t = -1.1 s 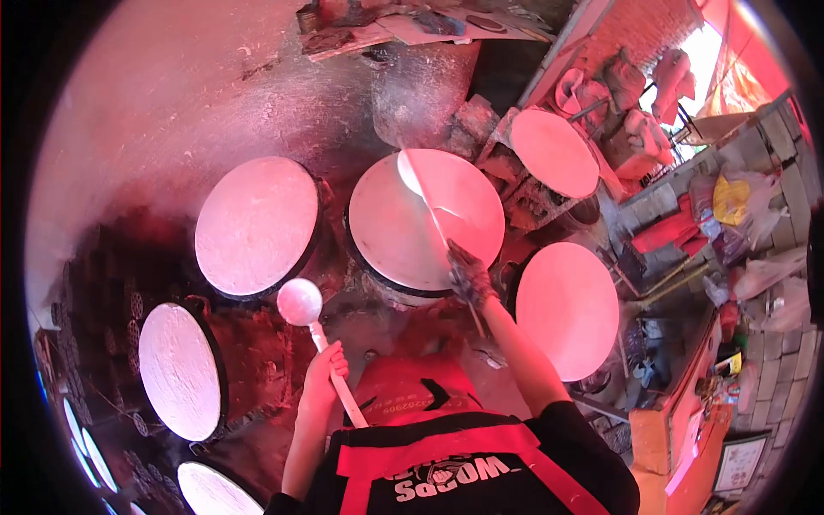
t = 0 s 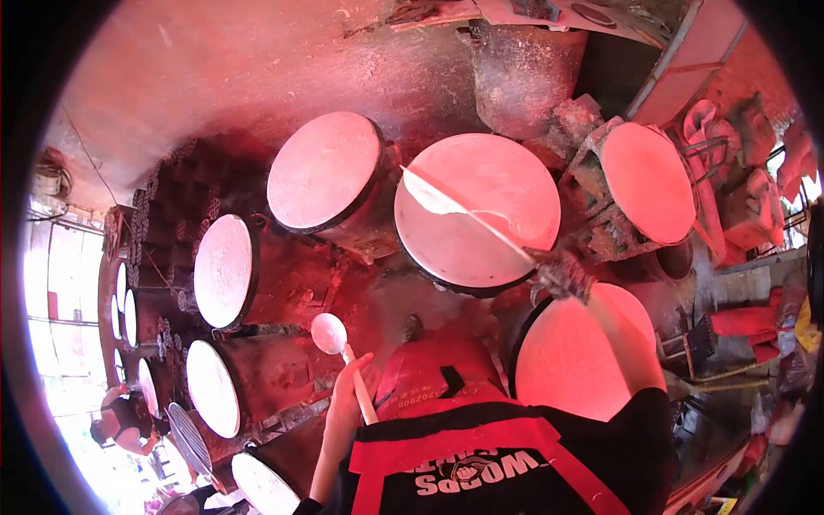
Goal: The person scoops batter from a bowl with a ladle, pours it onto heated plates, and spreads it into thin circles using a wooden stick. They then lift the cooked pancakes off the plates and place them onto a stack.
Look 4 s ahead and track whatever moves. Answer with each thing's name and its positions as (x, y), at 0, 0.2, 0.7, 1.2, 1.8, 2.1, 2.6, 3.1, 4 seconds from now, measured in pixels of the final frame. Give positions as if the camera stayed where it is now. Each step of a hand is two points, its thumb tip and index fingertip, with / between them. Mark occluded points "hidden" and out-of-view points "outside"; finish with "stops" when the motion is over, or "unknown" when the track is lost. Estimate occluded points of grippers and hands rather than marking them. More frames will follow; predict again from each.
ladle with wooden handle: (348, 358) (353, 365) (339, 334) (276, 345) (279, 357) (293, 358) (344, 365) (350, 359) (442, 294)
long wooden spreading stick: (487, 227) (500, 210) (505, 275) (393, 258) (429, 298) (412, 287) (494, 290) (532, 279) (475, 318)
left hand: (363, 360)/(368, 356) (368, 369)/(373, 363) (348, 342)/(357, 338) (286, 354)/(294, 347) (285, 366)/(295, 358) (300, 365)/(311, 357) (353, 370)/(364, 361) (365, 367)/(372, 361) (445, 287)/(446, 287)
right hand: (530, 253)/(520, 248) (520, 240)/(505, 239) (510, 288)/(511, 278) (390, 287)/(404, 274) (425, 294)/(423, 290) (415, 305)/(420, 294) (498, 310)/(495, 302) (509, 295)/(516, 283) (479, 341)/(474, 340)

